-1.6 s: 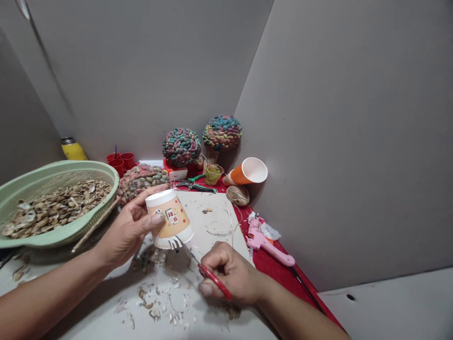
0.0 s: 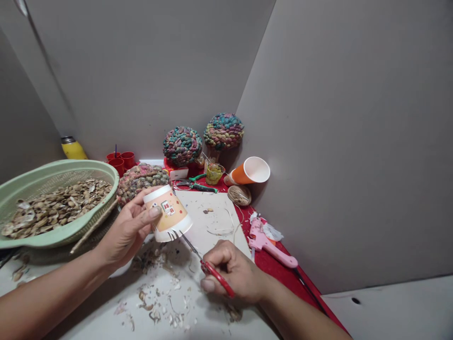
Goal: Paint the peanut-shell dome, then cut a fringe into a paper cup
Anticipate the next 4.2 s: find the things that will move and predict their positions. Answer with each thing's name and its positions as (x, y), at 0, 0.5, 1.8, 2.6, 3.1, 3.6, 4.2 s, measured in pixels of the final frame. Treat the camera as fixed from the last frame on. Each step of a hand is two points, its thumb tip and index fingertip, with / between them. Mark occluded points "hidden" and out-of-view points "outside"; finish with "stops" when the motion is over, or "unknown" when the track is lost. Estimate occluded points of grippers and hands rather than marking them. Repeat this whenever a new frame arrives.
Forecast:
left hand: (162, 207)/(163, 188) (162, 207)/(163, 188) (163, 213)/(166, 182) (169, 229)/(168, 178) (170, 228)/(167, 175) (169, 231)/(171, 178) (169, 228)/(171, 181)
right hand: (197, 304)/(229, 280) (198, 296)/(228, 280) (202, 297)/(223, 296) (213, 295)/(227, 297) (221, 291)/(232, 299) (222, 289)/(234, 296) (215, 294)/(230, 292)

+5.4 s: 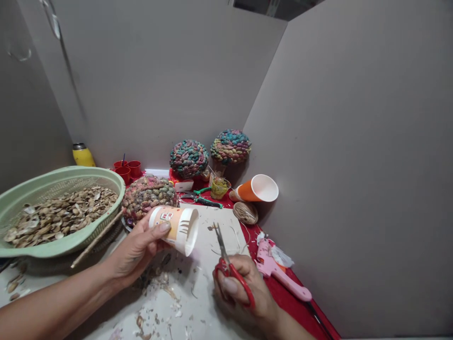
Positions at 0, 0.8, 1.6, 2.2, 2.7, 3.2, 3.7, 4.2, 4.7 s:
printed paper cup: (175, 228) (191, 238) (197, 253) (187, 245) (179, 232) (182, 239) stops
red-handled scissors: (226, 262) (238, 250) (247, 254) (242, 242) (224, 248) (221, 277) (217, 280) (215, 281) (213, 281)
left hand: (173, 222)/(173, 212) (183, 237)/(179, 224) (191, 247)/(190, 242) (183, 239)/(179, 231) (177, 228)/(173, 228) (178, 227)/(178, 225) (178, 226)/(179, 222) (182, 230)/(178, 223) (181, 231)/(177, 224)
right hand: (222, 282)/(231, 297) (233, 262)/(228, 283) (242, 271)/(235, 284) (235, 254)/(243, 276) (219, 259)/(232, 275) (219, 305)/(243, 296) (212, 312)/(239, 299) (210, 309)/(238, 298) (206, 308)/(238, 298)

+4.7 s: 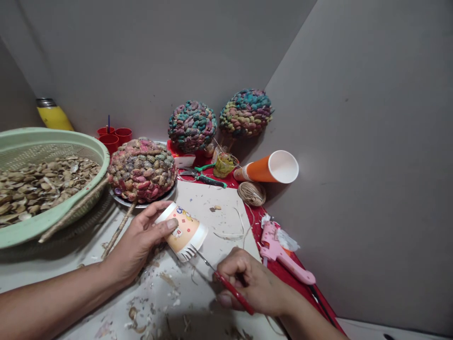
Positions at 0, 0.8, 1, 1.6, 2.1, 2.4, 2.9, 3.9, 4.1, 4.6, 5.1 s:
red-handled scissors: (217, 274) (218, 275) (217, 275) (218, 278) (220, 281) (223, 277) (222, 276) (223, 278) stops
left hand: (181, 219)/(174, 206) (181, 219)/(175, 206) (181, 221)/(176, 206) (183, 225)/(177, 209) (182, 220)/(177, 206) (180, 216)/(177, 204) (181, 219)/(176, 206) (182, 220)/(177, 204) (182, 222)/(177, 203) (185, 230)/(180, 203) (187, 235)/(180, 199)
right hand: (210, 310)/(246, 292) (211, 307)/(246, 296) (213, 306)/(247, 297) (213, 310)/(245, 302) (220, 318)/(250, 302) (224, 315)/(252, 300) (219, 310)/(252, 294) (217, 313)/(246, 306) (218, 311)/(244, 308) (216, 309)/(244, 309) (224, 309)/(246, 310)

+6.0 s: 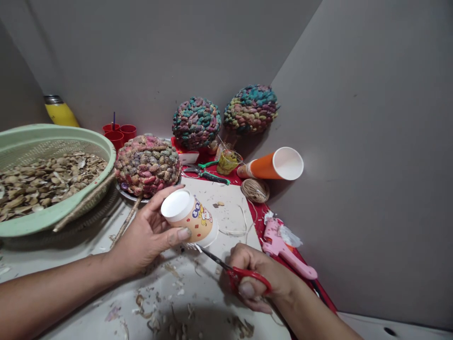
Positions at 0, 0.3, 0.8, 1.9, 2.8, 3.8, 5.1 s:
printed paper cup: (190, 219) (191, 220) (190, 220) (192, 225) (187, 222) (188, 226) (188, 229)
red-handled scissors: (231, 270) (232, 272) (229, 271) (224, 286) (227, 270) (224, 269) (223, 273)
left hand: (194, 233)/(185, 192) (194, 233)/(185, 193) (195, 233)/(185, 194) (194, 230)/(185, 198) (188, 214)/(185, 205) (190, 221)/(182, 205) (191, 224)/(182, 205)
right hand: (243, 296)/(255, 302) (241, 298)/(257, 301) (240, 299)/(253, 303) (235, 330)/(250, 314) (225, 305)/(253, 286) (218, 298)/(250, 289) (216, 306)/(248, 294)

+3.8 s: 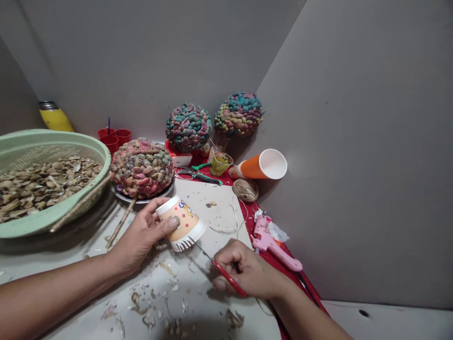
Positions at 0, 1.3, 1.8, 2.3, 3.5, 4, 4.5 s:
right hand: (209, 291)/(239, 281) (207, 298)/(237, 286) (207, 297)/(235, 290) (213, 303)/(239, 288) (210, 301)/(242, 284) (215, 301)/(241, 290) (218, 296)/(242, 293)

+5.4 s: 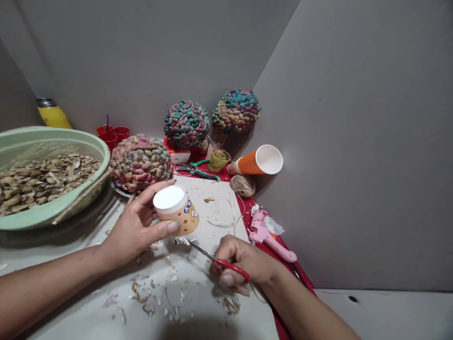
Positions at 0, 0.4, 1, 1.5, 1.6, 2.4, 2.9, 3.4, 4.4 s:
printed paper cup: (177, 212) (178, 212) (179, 216) (180, 219) (180, 218) (181, 221) (183, 225) (184, 223) (182, 219)
red-handled scissors: (216, 262) (215, 261) (217, 263) (217, 266) (217, 266) (217, 268) (218, 271) (218, 271) (221, 266)
left hand: (182, 224)/(175, 187) (183, 224)/(177, 186) (184, 227)/(179, 189) (184, 233)/(182, 192) (183, 234)/(181, 192) (185, 238)/(183, 194) (185, 241)/(184, 196) (187, 241)/(188, 194) (183, 238)/(176, 191)
right hand: (220, 288)/(236, 286) (220, 287)/(236, 285) (223, 291)/(238, 287) (225, 292)/(237, 290) (224, 293)/(238, 290) (226, 293)/(240, 295) (227, 297)/(240, 294) (229, 297)/(241, 297) (234, 288)/(245, 289)

